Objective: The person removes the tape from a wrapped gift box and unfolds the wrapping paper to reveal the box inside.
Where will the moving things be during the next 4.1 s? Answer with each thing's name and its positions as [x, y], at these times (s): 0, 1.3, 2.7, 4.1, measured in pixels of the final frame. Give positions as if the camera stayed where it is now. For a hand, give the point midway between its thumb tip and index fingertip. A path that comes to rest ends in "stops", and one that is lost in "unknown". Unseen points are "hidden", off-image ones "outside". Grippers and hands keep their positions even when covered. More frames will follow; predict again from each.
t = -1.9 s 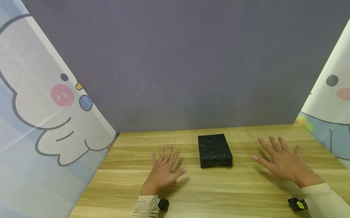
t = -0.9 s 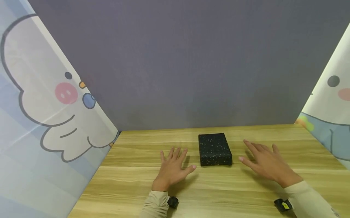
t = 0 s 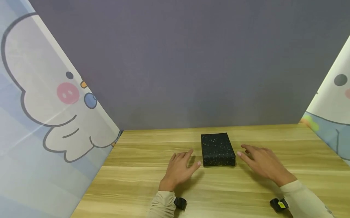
left hand: [196, 158] [201, 157] [206, 155] [207, 157]
right hand: [242, 151] [235, 145] [233, 145] [235, 150]

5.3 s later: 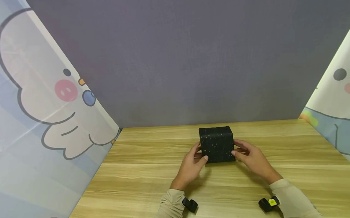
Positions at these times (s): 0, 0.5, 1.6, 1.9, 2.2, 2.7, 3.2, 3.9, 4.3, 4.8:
gift box wrapped in black speckled paper: [217, 145] [218, 144] [217, 146] [217, 146] [218, 149] [219, 150] [220, 151] stops
left hand: [204, 150] [205, 151] [202, 148] [201, 147] [204, 149] [210, 155] [211, 160] [212, 162] [214, 162] [211, 157]

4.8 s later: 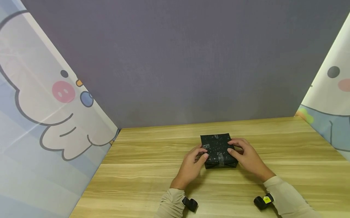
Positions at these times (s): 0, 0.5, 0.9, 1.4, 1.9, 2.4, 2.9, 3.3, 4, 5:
left hand: [209, 155] [208, 152] [210, 150] [211, 148] [211, 149] [211, 149] [210, 148] [209, 149] stops

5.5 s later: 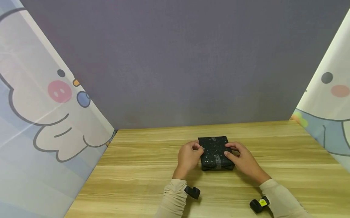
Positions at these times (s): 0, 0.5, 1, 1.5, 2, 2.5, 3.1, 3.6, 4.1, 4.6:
left hand: [202, 152] [200, 151] [197, 151] [194, 153] [196, 155] [198, 157] [197, 155] [195, 152] [201, 147] [205, 149]

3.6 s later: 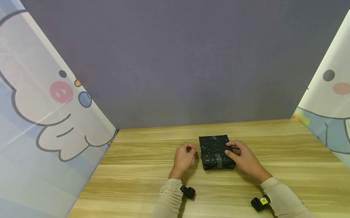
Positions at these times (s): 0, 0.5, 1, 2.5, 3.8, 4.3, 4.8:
left hand: [196, 151] [201, 146] [206, 148] stops
right hand: [228, 150] [228, 150] [223, 153] [219, 158] [221, 160] [222, 162] [223, 167]

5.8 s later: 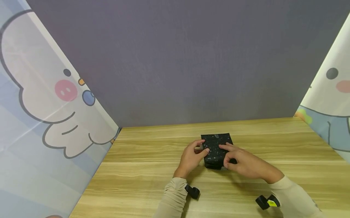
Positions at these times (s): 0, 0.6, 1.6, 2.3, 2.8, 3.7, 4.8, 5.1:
left hand: [208, 146] [208, 146] [208, 147] [207, 149] [204, 150] [201, 145] [204, 146] [205, 146]
right hand: [228, 170] [227, 170] [231, 152] [229, 150] [230, 153] [231, 150] [226, 153] [227, 155]

